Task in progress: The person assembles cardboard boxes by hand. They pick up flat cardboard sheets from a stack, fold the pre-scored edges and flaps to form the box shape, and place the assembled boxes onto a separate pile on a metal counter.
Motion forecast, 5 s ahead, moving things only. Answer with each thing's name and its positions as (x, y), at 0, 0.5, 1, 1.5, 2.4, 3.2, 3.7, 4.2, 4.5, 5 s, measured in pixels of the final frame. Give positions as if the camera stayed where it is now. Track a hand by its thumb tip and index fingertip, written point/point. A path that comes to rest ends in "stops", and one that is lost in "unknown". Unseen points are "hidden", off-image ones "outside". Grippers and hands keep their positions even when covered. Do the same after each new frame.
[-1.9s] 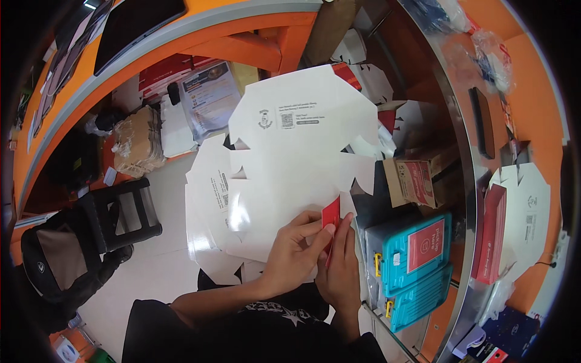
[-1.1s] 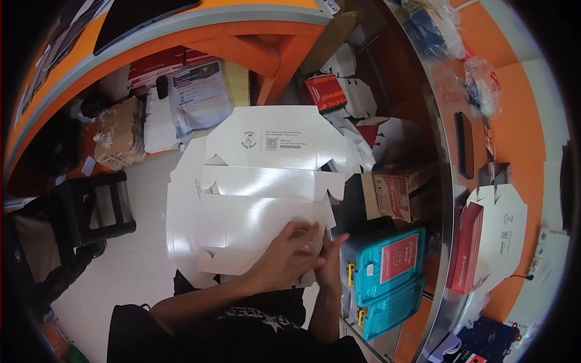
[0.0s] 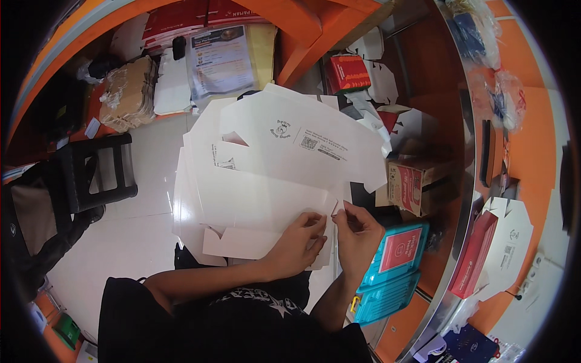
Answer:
white and red cardboard box blank: (286, 186) (291, 186) (282, 181) (351, 183) (495, 244) (491, 242) (504, 254) (502, 253) (501, 255) (496, 251)
left hand: (324, 238)/(328, 221) (314, 236)/(322, 212) (309, 236)/(317, 213) (322, 265)/(346, 231) (312, 256)/(321, 244) (421, 251)/(450, 228) (479, 228)/(495, 196) (475, 234)/(489, 199) (466, 240)/(488, 228) (467, 231)/(469, 235)
right hand: (340, 213)/(342, 204) (324, 221)/(326, 212) (320, 212)/(319, 212) (380, 229)/(380, 231) (484, 263)/(489, 262) (465, 276)/(475, 268) (478, 261)/(473, 257) (478, 257)/(473, 255) (478, 258)/(471, 255) (476, 278)/(466, 281)

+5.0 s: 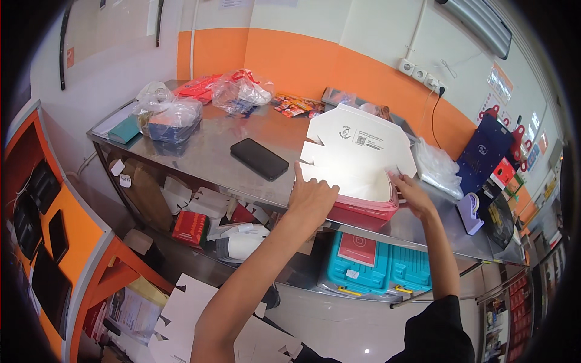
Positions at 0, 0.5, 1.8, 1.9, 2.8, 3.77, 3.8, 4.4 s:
stack of flat cardboard box blanks: (195, 329) (195, 329) (214, 357) (209, 356) (223, 362) (206, 357) (208, 358) outside
left hand: (322, 200)/(331, 194) (340, 229)/(355, 203) outside outside outside outside outside outside
right hand: (389, 177)/(395, 184) (393, 192)/(397, 190) (224, 297)/(222, 289) (223, 294)/(220, 286) (242, 309)/(240, 300) (262, 298)/(235, 274) (261, 298)/(234, 276) (265, 313)/(243, 304)

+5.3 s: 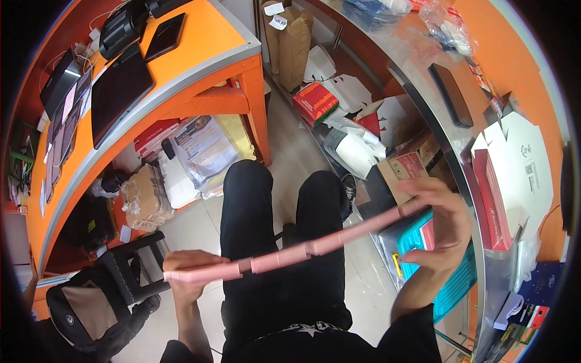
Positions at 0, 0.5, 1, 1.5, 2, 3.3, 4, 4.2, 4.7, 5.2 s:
stack of flat cardboard box blanks: (295, 254) (281, 242) (282, 249) (284, 252) (281, 252) (276, 261) (283, 255) (282, 256) (278, 263) (274, 265)
left hand: (225, 274)/(215, 263) (213, 248)/(204, 224) (237, 238)/(233, 236) (240, 243)/(229, 231) (231, 237)/(212, 220) (292, 242)/(290, 220) (311, 225)/(318, 205) (311, 224)/(318, 209) (305, 232)/(315, 223) (306, 235)/(314, 221)
right hand: (400, 249)/(410, 202) (322, 198)/(306, 183) (312, 213)/(303, 203) (312, 216)/(304, 202) (311, 219)/(301, 207) (300, 252)/(297, 217) (347, 221)/(338, 206) (345, 224)/(339, 210) (343, 236)/(341, 225) (321, 252)/(335, 223)

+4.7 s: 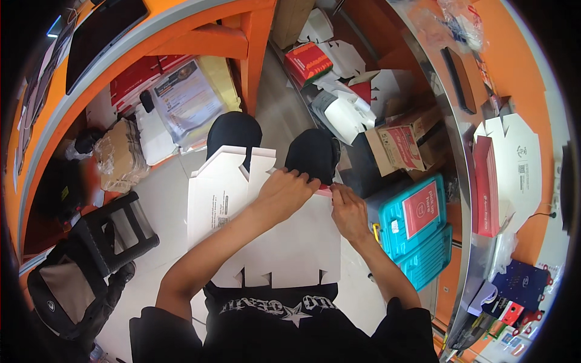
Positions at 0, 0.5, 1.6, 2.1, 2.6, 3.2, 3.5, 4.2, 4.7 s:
stack of flat cardboard box blanks: (265, 225) (261, 227) (262, 219) (260, 227) (264, 295) (259, 225) (258, 223) (259, 223) (263, 218)
left hand: (296, 194)/(308, 184) (296, 197)/(306, 183) (217, 200)/(207, 194) (225, 240)/(201, 229) (230, 300)/(205, 294) (210, 226)/(202, 213) (204, 206)/(205, 202) (201, 206)/(204, 203) (201, 205)/(200, 196)
right hand: (335, 201)/(334, 189) (311, 216)/(328, 187) (269, 180)/(264, 159) (292, 206)/(281, 186) (329, 280)/(321, 273) (277, 197)/(275, 192) (261, 187)/(259, 184) (239, 208)/(248, 177) (230, 217)/(248, 178)

